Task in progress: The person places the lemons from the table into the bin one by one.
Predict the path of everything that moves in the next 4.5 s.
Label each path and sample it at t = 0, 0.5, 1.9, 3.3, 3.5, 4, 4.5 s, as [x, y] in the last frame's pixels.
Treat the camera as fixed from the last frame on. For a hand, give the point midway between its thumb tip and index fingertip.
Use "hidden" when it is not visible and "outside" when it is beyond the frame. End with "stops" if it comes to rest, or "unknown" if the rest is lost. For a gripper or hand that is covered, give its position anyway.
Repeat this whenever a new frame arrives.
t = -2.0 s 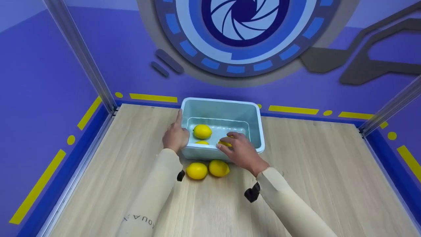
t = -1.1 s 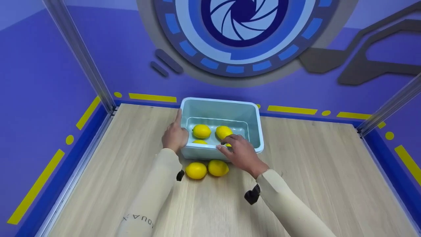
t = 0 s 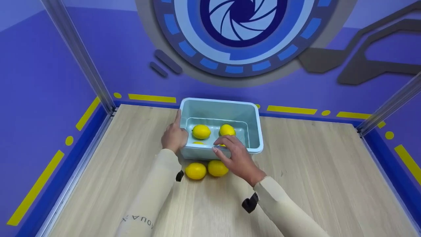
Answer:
yellow lemon: [195, 171] [195, 171] [195, 171] [195, 171] [195, 171] [194, 172] [195, 180]
right hand: [215, 150] [207, 160] [200, 174] [198, 176] [197, 175] [196, 179] [195, 183]

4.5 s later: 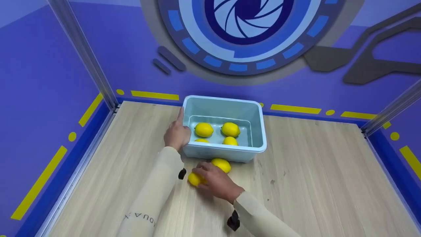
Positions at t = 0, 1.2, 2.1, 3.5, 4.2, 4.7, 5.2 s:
yellow lemon: [197, 178] [197, 181] [198, 179] [199, 173] [203, 163] [204, 160] [208, 156]
right hand: [197, 181] [198, 184] [197, 182] [198, 175] [202, 166] [205, 163] [208, 159]

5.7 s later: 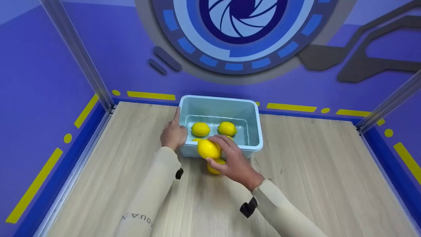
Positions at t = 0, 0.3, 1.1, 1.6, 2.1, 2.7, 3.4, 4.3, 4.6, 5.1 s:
yellow lemon: [209, 149] [211, 146] [214, 140] [217, 134] [219, 132] [222, 132] [222, 132] [221, 132] [222, 132] [210, 140]
right hand: [209, 152] [211, 148] [215, 143] [218, 137] [220, 135] [221, 135] [224, 134] [223, 135] [223, 135] [223, 139]

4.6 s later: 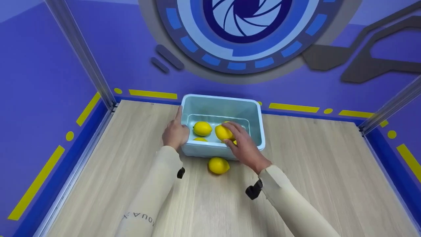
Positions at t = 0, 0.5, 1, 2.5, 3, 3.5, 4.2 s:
yellow lemon: [225, 132] [212, 140] stops
right hand: [225, 135] [225, 139] [225, 140] [219, 151] [215, 161] [214, 168] [216, 169]

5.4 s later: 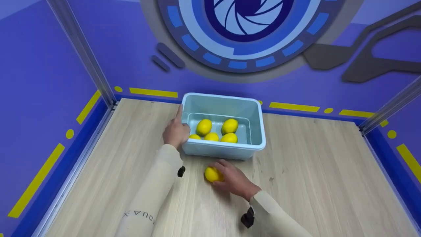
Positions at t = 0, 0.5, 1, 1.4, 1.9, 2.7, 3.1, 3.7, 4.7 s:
yellow lemon: [214, 174] [215, 173] [214, 170] [214, 165] [222, 150] [235, 131] [236, 131] [231, 137] [231, 137]
left hand: [185, 116] [185, 117] [185, 116] [186, 117] [186, 117] [186, 117] [185, 117] [185, 117] [200, 111]
right hand: [213, 177] [213, 176] [212, 173] [212, 168] [222, 151] [235, 133] [235, 133] [232, 140] [248, 135]

